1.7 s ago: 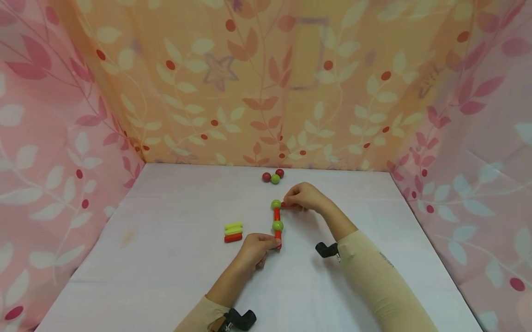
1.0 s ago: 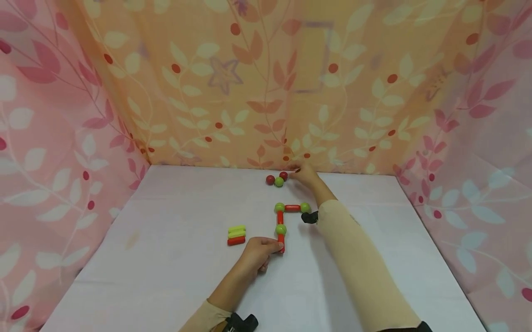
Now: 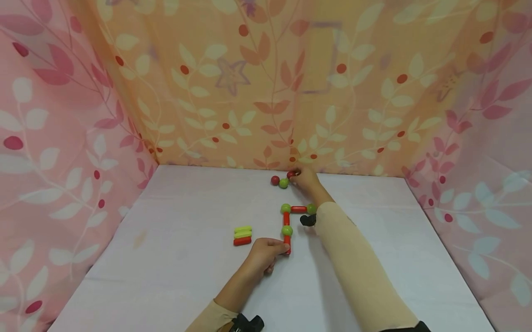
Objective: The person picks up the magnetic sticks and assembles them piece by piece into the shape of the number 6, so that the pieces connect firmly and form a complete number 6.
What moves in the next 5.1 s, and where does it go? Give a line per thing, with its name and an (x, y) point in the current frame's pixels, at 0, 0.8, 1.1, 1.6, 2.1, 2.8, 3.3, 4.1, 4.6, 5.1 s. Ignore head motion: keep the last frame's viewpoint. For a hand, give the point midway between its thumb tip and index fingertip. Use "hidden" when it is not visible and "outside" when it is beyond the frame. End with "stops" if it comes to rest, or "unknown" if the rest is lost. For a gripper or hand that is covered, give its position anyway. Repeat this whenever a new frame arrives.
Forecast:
red magnetic ball: (291, 175) (297, 187) (302, 208) (304, 228) (301, 241) (297, 245) (295, 246) stops
red stick and green ball assembly: (287, 231) (288, 231) (287, 231) (287, 228) (289, 223) stops
left hand: (288, 249) (287, 248) (288, 249) (287, 246) (289, 240) stops
right hand: (289, 174) (295, 186) (299, 207) (301, 229) (300, 242) (295, 248) (292, 249) stops

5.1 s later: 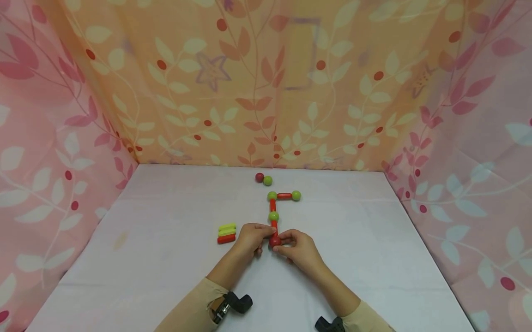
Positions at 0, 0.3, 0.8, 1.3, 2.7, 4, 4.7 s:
yellow-green magnetic stick: (227, 226) (227, 226) (227, 226) hidden (229, 226) (272, 267) (276, 261)
left hand: (273, 232) (274, 232) (272, 232) (244, 222) (221, 227) (265, 270) (270, 265)

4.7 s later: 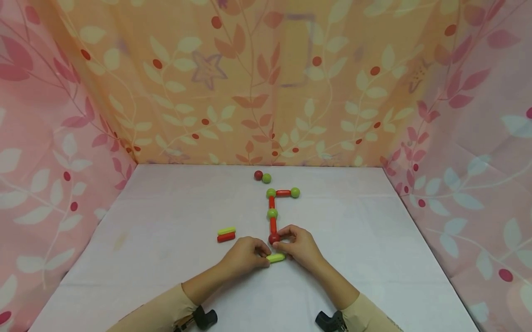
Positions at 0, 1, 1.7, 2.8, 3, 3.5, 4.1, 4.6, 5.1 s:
yellow-green magnetic stick: (275, 258) (276, 257) (276, 257) (276, 257) (282, 239) (288, 209) (282, 212) (283, 215) (280, 223)
left hand: (269, 262) (269, 240) (267, 237) (267, 236) (267, 236) (267, 236) (268, 237) (269, 240) (268, 245)
right hand: (274, 243) (273, 240) (273, 241) (276, 259) (282, 242) (288, 212) (282, 213) (283, 216) (279, 210)

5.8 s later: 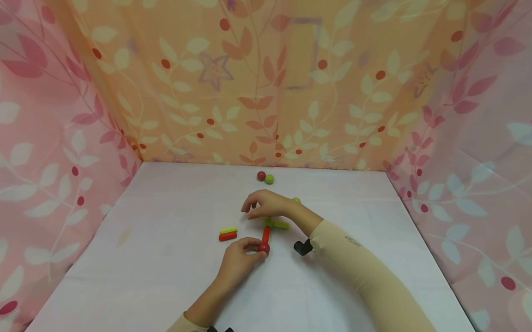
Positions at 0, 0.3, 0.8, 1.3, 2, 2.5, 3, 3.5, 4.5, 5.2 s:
yellow-green magnetic stick: (228, 231) (228, 231) (227, 230) (228, 230) (230, 229) (250, 216) (284, 223) (291, 240) (287, 246) (288, 246)
left hand: (263, 250) (262, 251) (261, 251) (261, 252) (262, 253) (264, 251) (268, 248) (270, 248) (272, 248) (272, 229)
right hand: (244, 215) (236, 220) (228, 230) (229, 231) (232, 229) (253, 217) (286, 225) (294, 242) (290, 249) (290, 249)

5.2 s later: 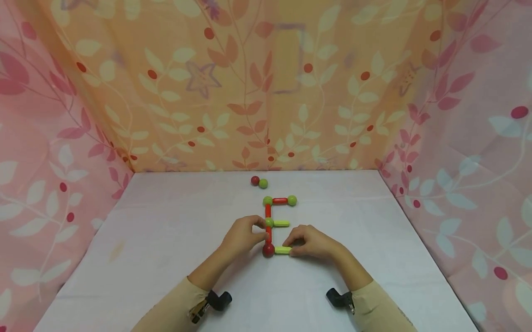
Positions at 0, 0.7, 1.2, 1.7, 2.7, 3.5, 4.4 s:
left hand: (267, 234) (279, 224) (279, 227) stops
right hand: (286, 252) (286, 253) (286, 253) (287, 251) (266, 179) (262, 183) (271, 183)

